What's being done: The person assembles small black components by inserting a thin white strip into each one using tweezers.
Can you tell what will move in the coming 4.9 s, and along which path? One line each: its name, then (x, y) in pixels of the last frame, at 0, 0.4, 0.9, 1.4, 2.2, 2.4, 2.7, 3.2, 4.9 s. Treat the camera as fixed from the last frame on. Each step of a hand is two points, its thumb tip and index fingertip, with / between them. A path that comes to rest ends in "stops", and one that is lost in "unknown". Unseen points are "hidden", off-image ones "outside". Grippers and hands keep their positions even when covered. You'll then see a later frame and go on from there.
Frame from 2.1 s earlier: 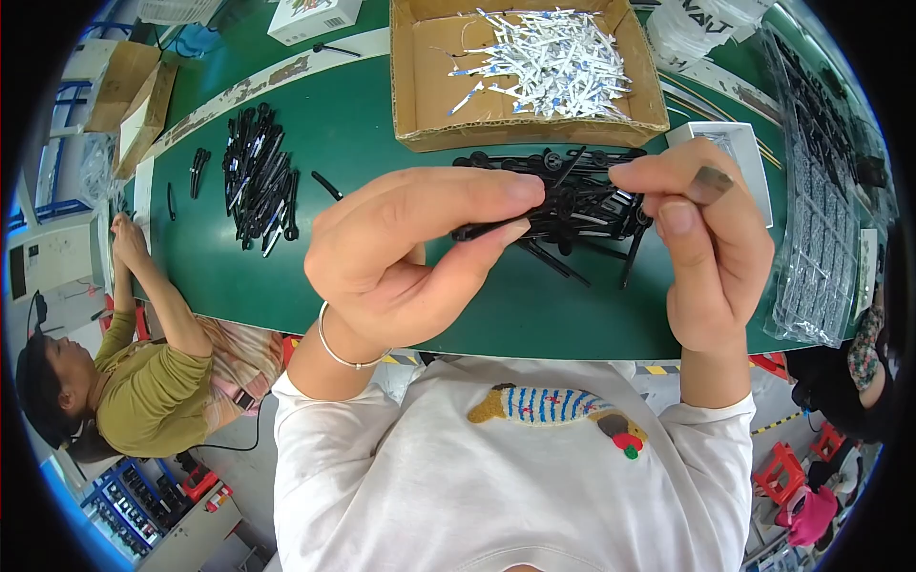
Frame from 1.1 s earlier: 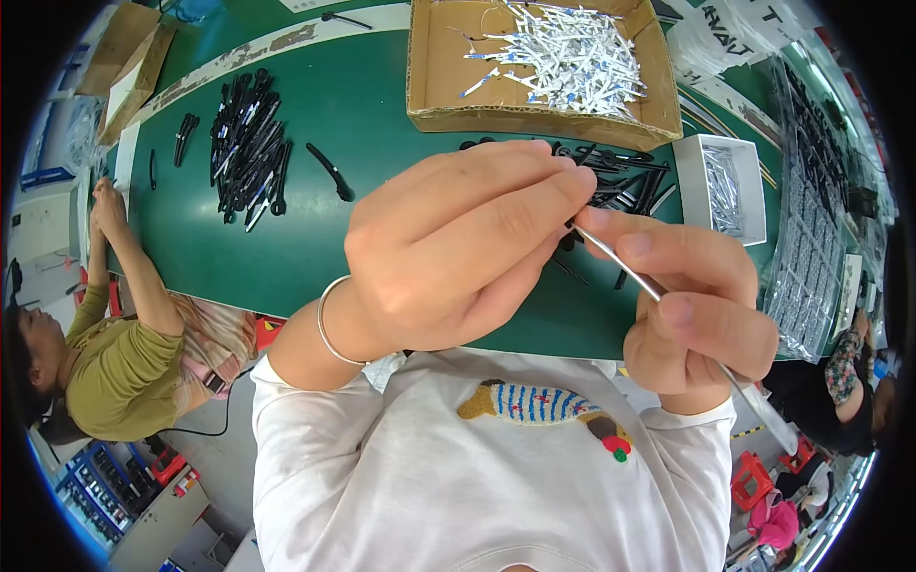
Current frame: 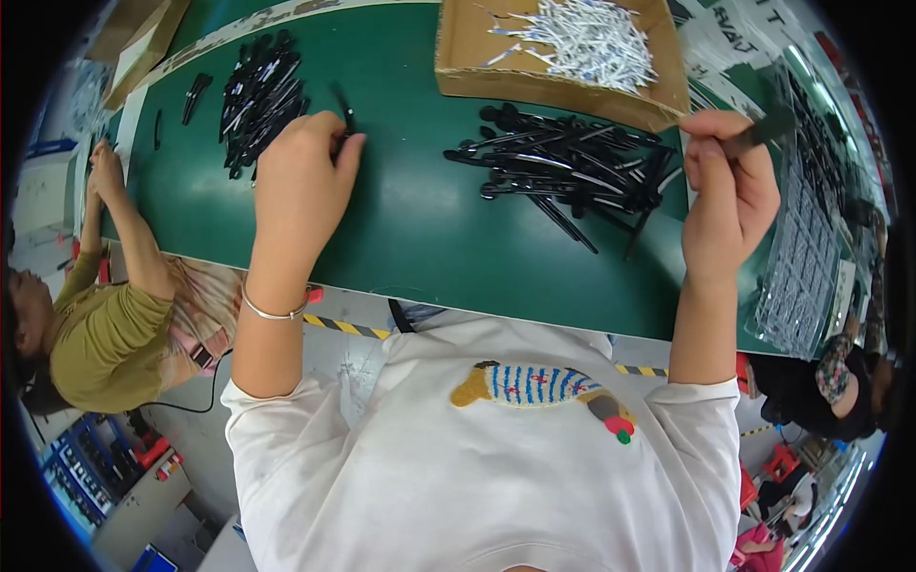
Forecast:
metal tweezers: (744, 142) (593, 228) (685, 255) (670, 257) (657, 253) (736, 243) (734, 178) (727, 130) (703, 158)
black plastic arm component: (345, 120) (566, 166) (649, 151) (633, 153) (627, 151) (572, 137) (560, 127) (578, 116) (619, 97)
white and blue backing paper: hidden (584, 172) (655, 162) (626, 174) (619, 167) (688, 181) hidden hidden hidden
left hand: (360, 140)/(339, 135) (509, 162)/(506, 160) (594, 155)/(624, 133) (582, 159)/(608, 142) (580, 155)/(601, 141) (575, 144)/(593, 124) (563, 135)/(581, 110) (568, 131)/(582, 107) (565, 106)/(575, 74)
right hand: (707, 141)/(690, 121) (611, 183)/(610, 145) (647, 175)/(667, 143) (635, 177)/(654, 158) (639, 172)/(650, 162) (703, 189)/(717, 182) (732, 101)/(739, 89) (718, 171)/(728, 173) (639, 169)/(646, 158)

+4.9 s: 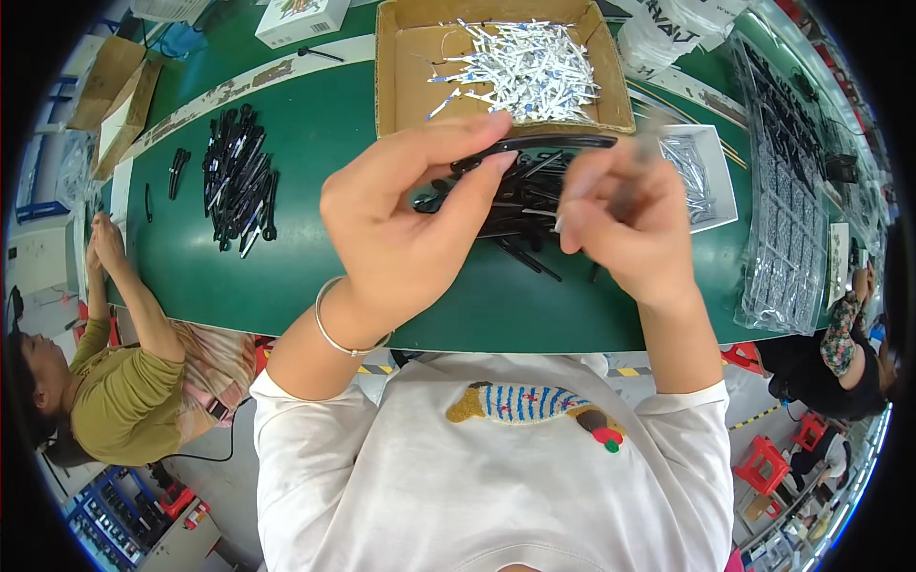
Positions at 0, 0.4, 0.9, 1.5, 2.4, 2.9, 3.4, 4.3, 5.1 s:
metal tweezers: (633, 179) (671, 191) (674, 199) (667, 198) (679, 183) (688, 165) (708, 204) (694, 182) (653, 184)
black plastic arm component: (530, 142) (541, 162) (539, 166) (558, 159) (545, 165) (553, 170) (565, 179) (564, 180) (544, 181)
thin silvery white strip: (561, 223) (592, 168) (598, 167) (594, 161) (554, 165) (567, 169) (574, 179) hidden hidden
left hand: (483, 160)/(485, 127) (506, 166)/(516, 154) (501, 172)/(508, 150) (541, 200)/(541, 159) (522, 195)/(514, 178) (527, 202)/(521, 181) (531, 213)/(530, 190) (527, 212)/(532, 187) (529, 197)/(522, 185)
right hand: (566, 206)/(570, 194) (585, 179)/(600, 158) (591, 180)/(609, 159) (582, 170)/(612, 165) (588, 162)/(602, 119) (604, 176)/(611, 136) (615, 176)/(639, 151) (614, 163)/(592, 141) (573, 182)/(565, 165)

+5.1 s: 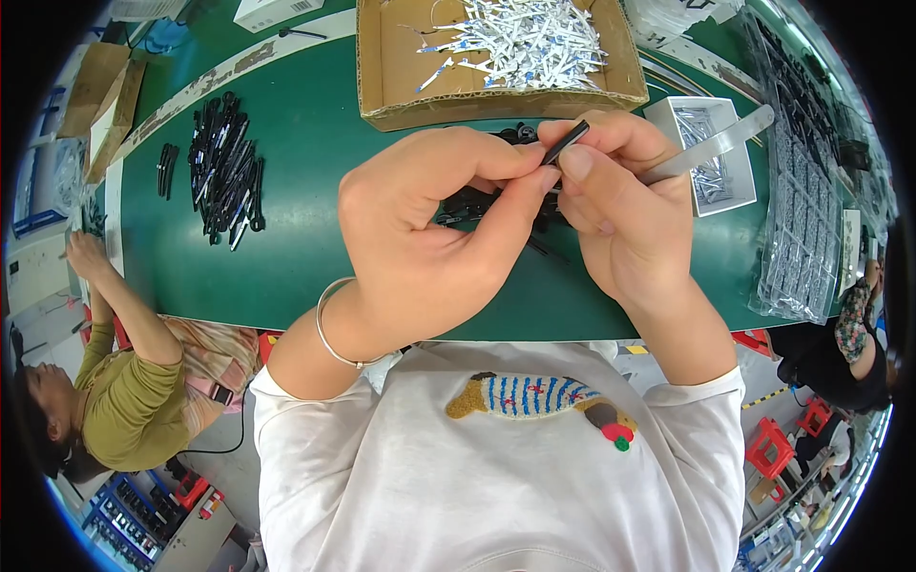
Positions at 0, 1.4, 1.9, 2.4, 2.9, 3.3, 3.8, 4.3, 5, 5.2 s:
metal tweezers: (677, 162) (700, 168) (711, 169) (715, 174) (710, 171) (712, 183) (677, 159) (664, 146) (676, 158) (677, 161)
black plastic arm component: (550, 157) (564, 175) (568, 177) (574, 191) (573, 193) (582, 195) (575, 209) (569, 202) (574, 212) (576, 213)
left hand: (532, 175)/(524, 162) (535, 200)/(537, 183) (537, 205)/(535, 189) (544, 216)/(543, 201) (547, 226)/(543, 197) (547, 226)/(549, 202) (544, 238)/(546, 209) (558, 235)/(551, 214) (559, 243)/(554, 220) (563, 242)/(560, 218)
right hand: (584, 158)/(574, 138) (607, 160)/(601, 157) (602, 166)/(589, 154) (610, 182)/(596, 168) (606, 173)/(584, 148) (614, 187)/(602, 159) (612, 173)/(592, 159) (602, 166)/(559, 176) (605, 177)/(554, 187) (607, 181)/(557, 185)

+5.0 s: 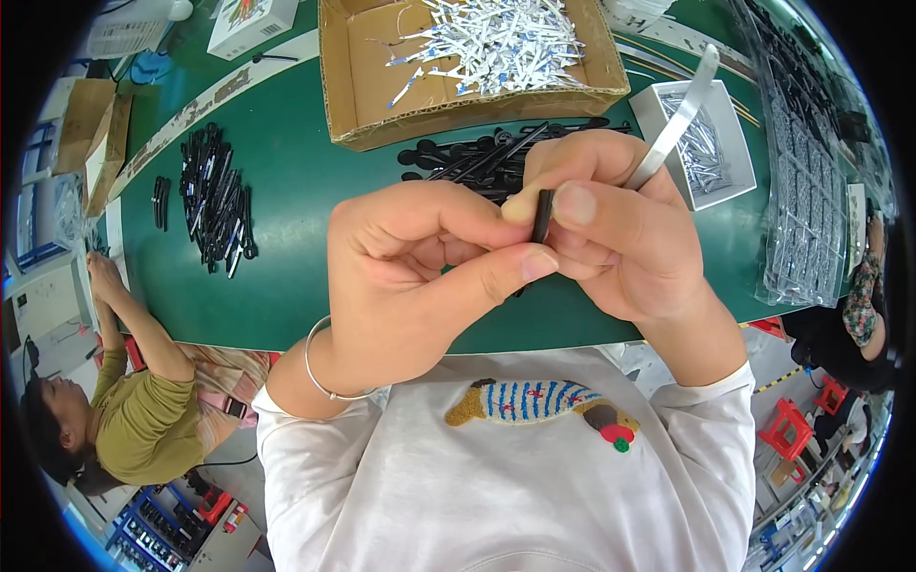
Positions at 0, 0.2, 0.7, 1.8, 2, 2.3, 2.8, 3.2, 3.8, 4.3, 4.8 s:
metal tweezers: (651, 162) (653, 165) (668, 166) (636, 157) (661, 163) (687, 154) (672, 263) (596, 331) (604, 336) (601, 333) (666, 299)
black plastic arm component: (540, 232) (542, 233) (538, 227) (527, 225) (536, 223) (515, 209) (489, 208) (496, 233) (506, 234) (506, 233) (516, 209)
thin silvery white strip: hidden hidden (546, 206) (534, 204) (542, 203) (521, 177) hidden hidden hidden hidden hidden
left hand: (528, 265)/(521, 240) (533, 264)/(527, 238) (527, 254)/(525, 228) (528, 247)/(518, 226) (527, 242)/(525, 215) (513, 219)/(517, 177) (470, 226)/(473, 182) (468, 250)/(476, 213) (471, 250)/(479, 220) (471, 251)/(478, 227) (478, 208)/(495, 197)
right hand: (570, 191)/(515, 208) (573, 196)/(517, 206) (560, 182)/(529, 189) (559, 171)/(526, 202) (554, 172)/(532, 190) (593, 122)/(545, 144) (629, 262)/(634, 244) (560, 294)/(567, 323) (564, 295)/(573, 318) (572, 294)/(570, 313) (582, 264)/(590, 263)

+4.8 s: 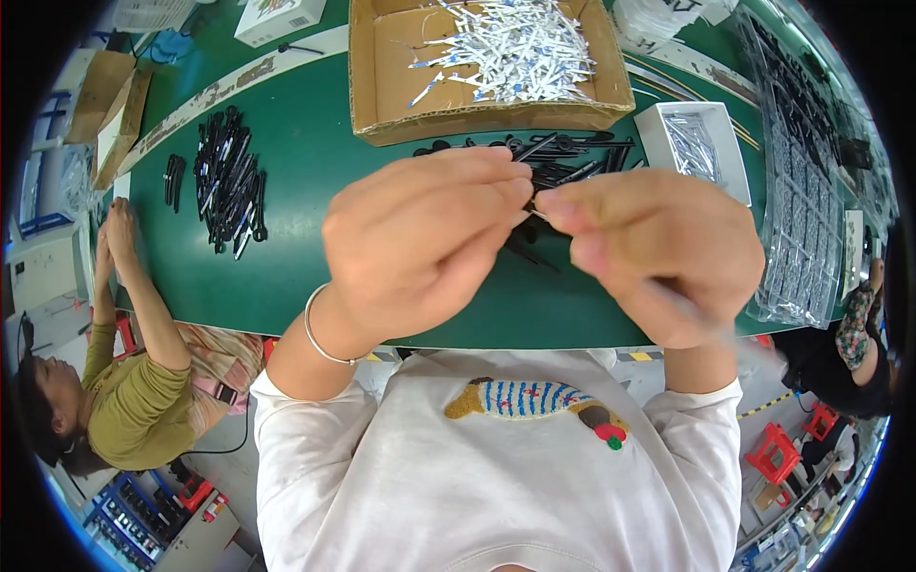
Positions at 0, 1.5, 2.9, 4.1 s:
metal tweezers: (658, 289) (590, 216) (596, 185) (581, 187)
black plastic arm component: (528, 204) (452, 193) (480, 163) (505, 164)
left hand: (493, 202)/(511, 192) (468, 202)/(470, 174) (484, 189)/(486, 165) (490, 193)/(500, 163)
right hand: (584, 255)/(592, 254) (591, 224)/(575, 201) (545, 230)/(561, 176) (525, 217)/(540, 226)

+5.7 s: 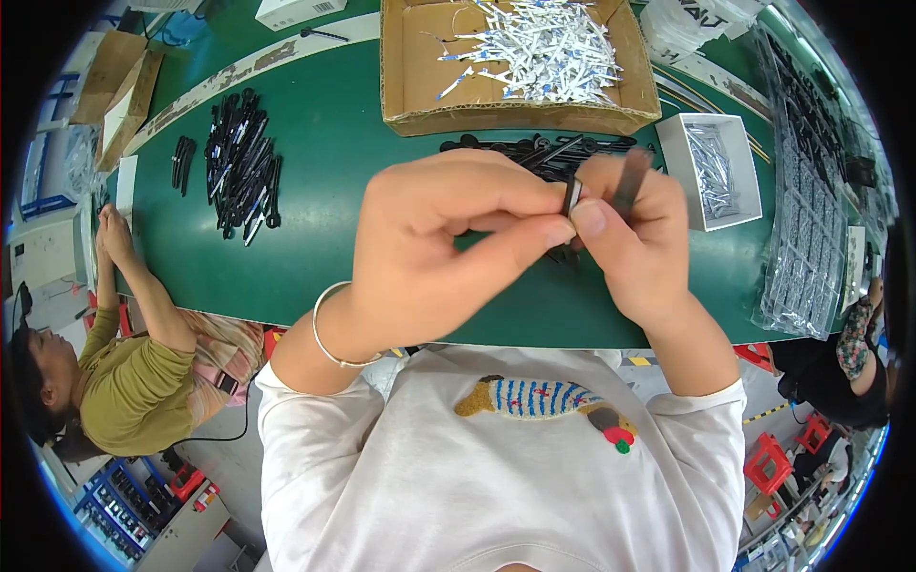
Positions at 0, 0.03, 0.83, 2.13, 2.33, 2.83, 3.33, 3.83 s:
metal tweezers: (627, 193) (634, 191) (700, 218) (671, 298) (658, 273) (582, 211) (606, 232) (619, 174)
black plastic arm component: (570, 203) (571, 205) (530, 217) (560, 217) (560, 209) hidden hidden hidden
left hand: (546, 228)/(557, 211) (545, 230)/(554, 214) (519, 210)/(539, 173) (508, 205)/(548, 186) (517, 199)/(546, 182) (531, 188)/(537, 157) (404, 219)/(377, 177) (310, 215)/(299, 209)
right hand: (558, 211)/(553, 203) (559, 212)/(561, 188) (774, 211)/(647, 138) (650, 307)/(653, 277) (644, 281)/(648, 271) (596, 191)/(567, 164) (578, 196)/(570, 188) (595, 165)/(580, 134)

